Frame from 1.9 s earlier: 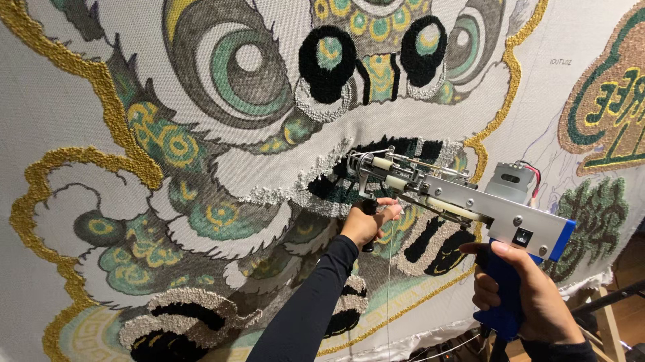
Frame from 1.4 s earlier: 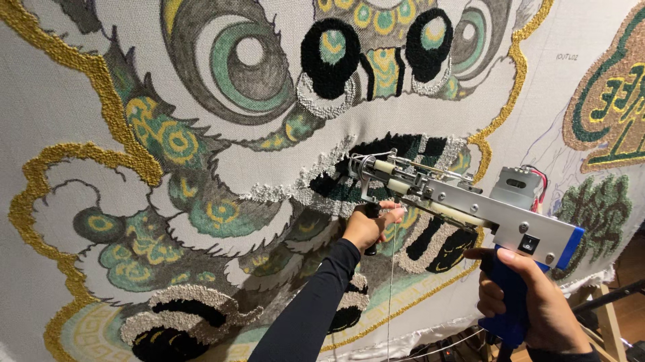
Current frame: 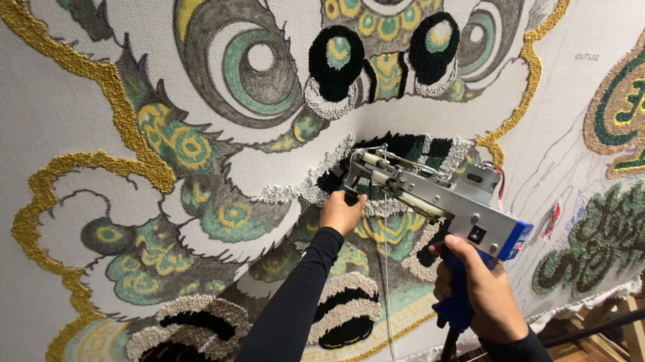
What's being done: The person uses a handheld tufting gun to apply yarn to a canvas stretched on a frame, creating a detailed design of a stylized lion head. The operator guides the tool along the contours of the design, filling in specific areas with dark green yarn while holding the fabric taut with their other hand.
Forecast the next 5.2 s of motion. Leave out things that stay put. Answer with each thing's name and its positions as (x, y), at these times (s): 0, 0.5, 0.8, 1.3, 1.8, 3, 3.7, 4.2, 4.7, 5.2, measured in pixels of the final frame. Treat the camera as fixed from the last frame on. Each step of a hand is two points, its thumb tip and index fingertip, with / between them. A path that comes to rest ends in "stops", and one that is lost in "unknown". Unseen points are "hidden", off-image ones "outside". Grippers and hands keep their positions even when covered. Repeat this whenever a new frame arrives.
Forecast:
silver and blue tufting gun: (451, 204) (454, 195) (457, 190) (462, 183) (468, 177) (510, 178) (486, 185) (491, 186) (495, 189) (490, 185)
white yarn strand: (387, 271) (390, 263) (401, 260) (406, 256) (409, 254) (401, 267) (387, 272) stops
left hand: (365, 197)/(358, 207) (364, 191)/(359, 198) (366, 187)/(361, 197) (370, 180)/(363, 190) (374, 174)/(367, 188) (414, 198)/(419, 198) (403, 203)/(403, 203) (407, 203)/(406, 203) stops
right hand: (451, 239)/(436, 253) (458, 232)/(438, 248) (464, 228)/(438, 243) (468, 217)/(447, 235) (478, 216)/(452, 233) (552, 219)/(504, 222) (519, 222)/(482, 233) (524, 223)/(488, 233) (531, 226)/(498, 240) (521, 221)/(484, 231)

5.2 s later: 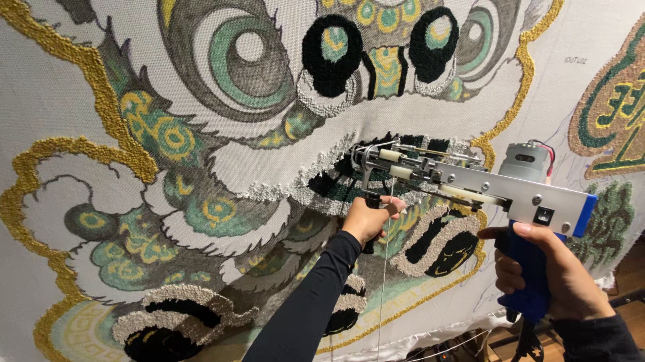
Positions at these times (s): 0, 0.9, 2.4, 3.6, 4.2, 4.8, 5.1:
silver and blue tufting gun: (488, 187) (455, 191) (481, 180) (454, 186) (332, 194) (354, 258) (369, 252)
white yarn strand: (383, 271) (367, 269) (385, 263) (377, 254) (443, 287) (531, 245) (362, 325)
left hand: (402, 205)/(400, 202) (355, 189)/(341, 191) (400, 180)/(394, 174) (375, 223)/(380, 227) (263, 232)/(267, 228) (291, 286)/(295, 283) (301, 280)/(304, 275)
right hand: (519, 226)/(481, 235) (462, 229)/(438, 244) (502, 221)/(464, 228) (423, 310)/(378, 277) (569, 243)/(587, 246) (583, 112)/(584, 110) (502, 144)/(486, 140)

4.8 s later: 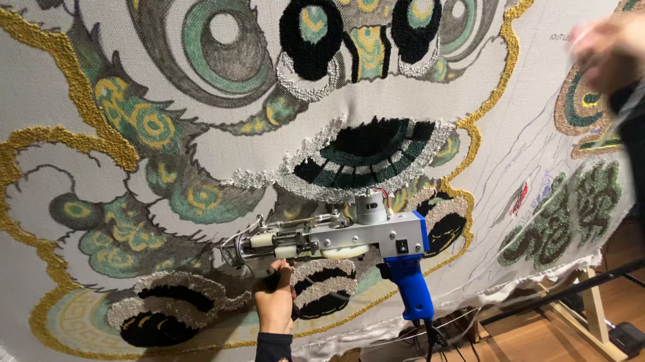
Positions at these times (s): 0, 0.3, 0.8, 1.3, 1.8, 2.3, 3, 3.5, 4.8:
silver and blue tufting gun: (348, 238) (362, 232) (387, 206) (427, 218) (466, 196) (476, 178) (479, 181) (459, 170) (442, 169)
white yarn strand: (524, 226) (354, 302) hidden hidden hidden (367, 255) (362, 254) (362, 248) (368, 240)
left hand: (285, 264)/(290, 262) (295, 259)/(298, 254) (319, 238)/(321, 236) (358, 231)/(351, 236) (372, 212)/(371, 208) (393, 187)/(372, 197) (394, 186)/(368, 198) (378, 177)/(362, 189) (351, 162)/(339, 168)
right hand: (583, 90)/(585, 89) (497, 123)/(481, 120) (487, 200)/(449, 218) (471, 245)/(460, 268) (509, 235)/(489, 246) (513, 224)/(498, 240) (517, 226)/(502, 246) (488, 217)/(473, 236) (434, 204)/(421, 223)

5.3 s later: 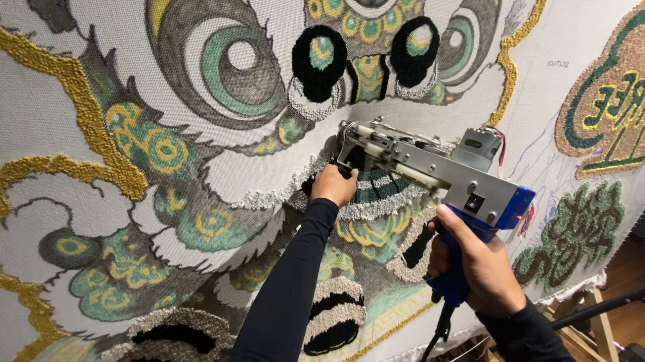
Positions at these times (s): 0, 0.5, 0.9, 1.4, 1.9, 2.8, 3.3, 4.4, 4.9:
silver and blue tufting gun: (443, 173) (476, 167) (513, 175) (483, 188) (477, 184) (488, 183) (478, 177) (457, 173) (462, 168)
white yarn strand: (378, 263) (380, 262) (390, 269) (383, 276) (376, 276) (381, 277) (377, 273) hidden hidden
left hand: (355, 171)/(341, 178) (392, 179)/(393, 180) (408, 190)/(403, 193) (396, 202)/(395, 209) (389, 203)/(392, 213) (401, 201)/(397, 209) (396, 200)/(385, 208) (364, 182)/(349, 192) (367, 175)/(353, 189)
right hand: (445, 210)/(433, 228) (506, 209)/(473, 215) (553, 223)/(509, 230) (518, 229)/(482, 238) (509, 223)/(477, 233) (522, 224)/(490, 234) (512, 216)/(490, 231) (466, 211)/(450, 230) (471, 205)/(458, 225)

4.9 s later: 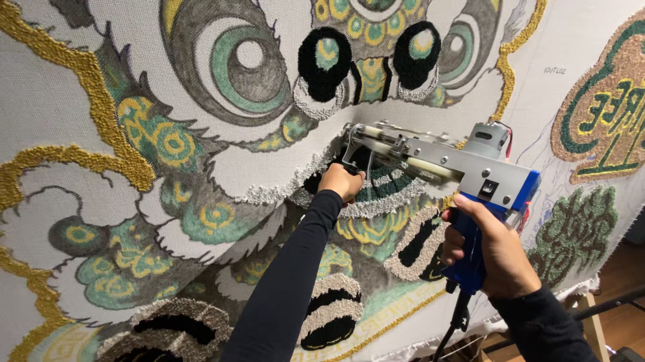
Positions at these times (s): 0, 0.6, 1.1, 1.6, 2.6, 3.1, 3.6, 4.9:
silver and blue tufting gun: (453, 165) (473, 166) (495, 176) (473, 186) (441, 186) (453, 166) (461, 163) (478, 191)
white yarn strand: hidden (386, 261) (390, 266) (380, 271) (369, 260) (377, 257) (384, 254) (382, 275)
left hand: (364, 173)/(350, 186) (395, 182)/(395, 184) (403, 194)/(394, 201) (400, 204)/(391, 211) (360, 188)/(352, 203) (368, 172)/(362, 187) (390, 173)/(386, 170) (400, 207)/(388, 213)
right hand: (460, 199)/(448, 218) (504, 208)/(471, 215) (525, 220)/(488, 226) (505, 225)/(475, 231) (444, 220)/(431, 237) (461, 202)/(446, 220) (482, 202)/(454, 211) (511, 232)/(476, 237)

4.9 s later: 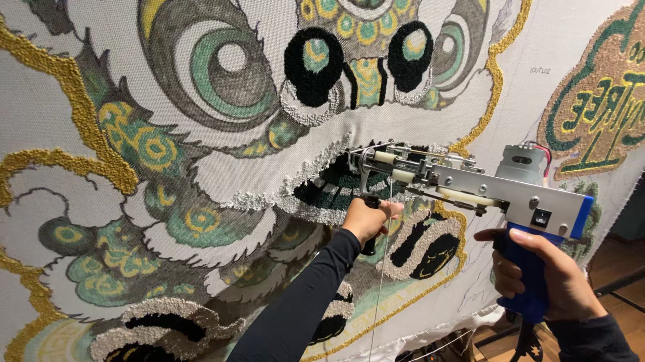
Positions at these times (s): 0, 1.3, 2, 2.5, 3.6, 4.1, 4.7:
silver and blue tufting gun: (482, 190) (453, 177) (463, 163) (482, 174) (499, 195) (482, 192) (497, 197)
white yarn strand: (382, 277) hidden hidden (395, 257) (393, 277) stops
left hand: (400, 206)/(388, 212) (367, 182)/(356, 201) (375, 164)/(364, 185) (401, 177)/(401, 176) (407, 205)/(405, 208) (393, 205)/(395, 205) (410, 207)/(398, 212)
right hand: (517, 234)/(480, 238) (463, 216)/(441, 233) (474, 203)/(454, 220) (507, 219)/(471, 220) (534, 242)/(489, 240) (513, 234)/(479, 238) (534, 243)/(489, 243)

